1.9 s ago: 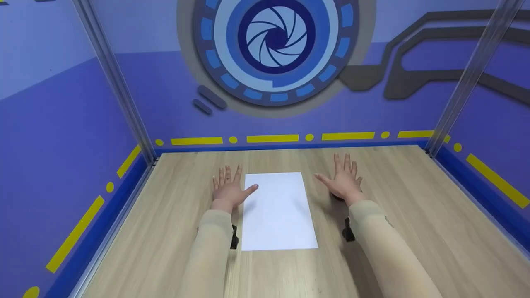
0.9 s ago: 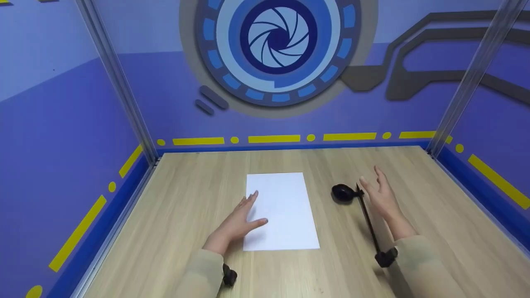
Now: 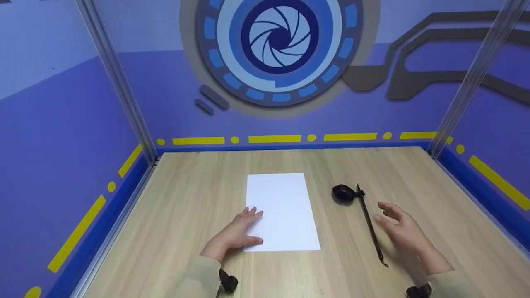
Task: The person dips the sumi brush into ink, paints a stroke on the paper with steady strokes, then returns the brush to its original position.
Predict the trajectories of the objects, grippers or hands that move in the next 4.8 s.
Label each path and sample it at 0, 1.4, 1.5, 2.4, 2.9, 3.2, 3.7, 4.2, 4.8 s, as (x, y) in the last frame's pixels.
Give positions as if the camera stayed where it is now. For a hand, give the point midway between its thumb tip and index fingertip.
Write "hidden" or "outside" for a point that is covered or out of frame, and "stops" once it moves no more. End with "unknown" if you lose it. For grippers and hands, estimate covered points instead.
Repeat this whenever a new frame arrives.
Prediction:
dark wooden sumi brush: (369, 223) (370, 223) (368, 222) (367, 213) (381, 190) (385, 177) (390, 174) (386, 179) (385, 182)
right hand: (379, 211) (368, 227) (368, 227) (369, 217) (378, 188) (386, 178) (393, 172) (390, 177) (389, 180)

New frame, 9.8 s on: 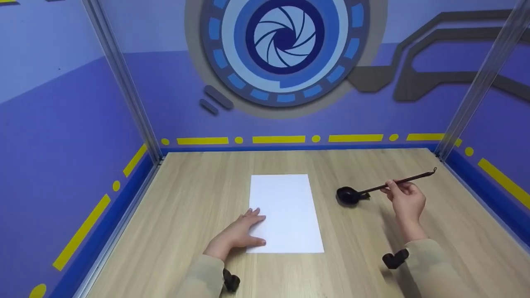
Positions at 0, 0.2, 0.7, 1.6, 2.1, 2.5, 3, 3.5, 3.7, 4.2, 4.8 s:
right hand: (391, 183) (393, 184) (394, 181) (397, 182) (395, 186) (398, 186) (404, 182) (402, 181) (401, 184) (400, 185) (401, 176)

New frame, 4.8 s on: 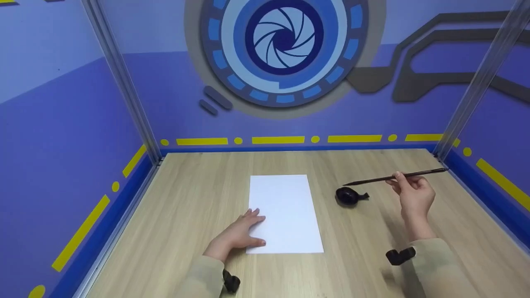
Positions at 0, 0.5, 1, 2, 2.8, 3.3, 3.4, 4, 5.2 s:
dark wooden sumi brush: (395, 177) (373, 167) (344, 167) (301, 173) (288, 180) (285, 181) (284, 181) (286, 181) (297, 181)
right hand: (400, 176) (379, 166) (351, 165) (307, 172) (292, 178) (288, 180) (288, 180) (288, 180) (301, 181)

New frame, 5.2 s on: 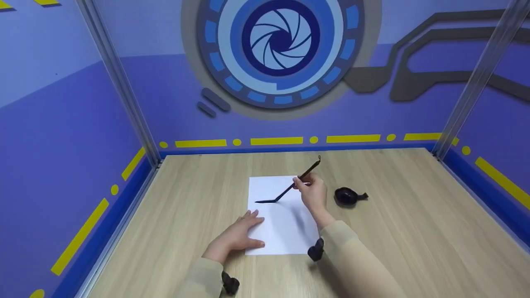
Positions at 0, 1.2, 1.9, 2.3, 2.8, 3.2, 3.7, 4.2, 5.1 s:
dark wooden sumi brush: (296, 182) (313, 182) (321, 183) (326, 182) (352, 177) (366, 179) (376, 181) (391, 180) (397, 183)
right hand: (299, 181) (315, 181) (324, 181) (329, 181) (360, 176) (374, 178) (385, 179) (400, 178) (394, 185)

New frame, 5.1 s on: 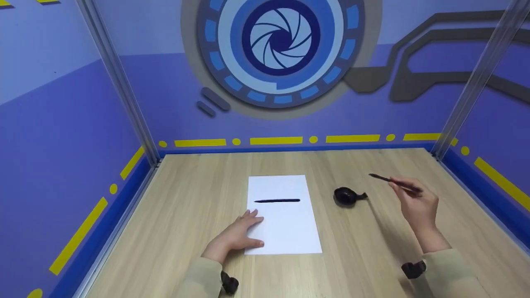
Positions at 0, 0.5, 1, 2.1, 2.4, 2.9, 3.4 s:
dark wooden sumi brush: (397, 183) (373, 206) (367, 218) (369, 224) stops
right hand: (394, 185) (372, 209) (369, 222) (368, 229) stops

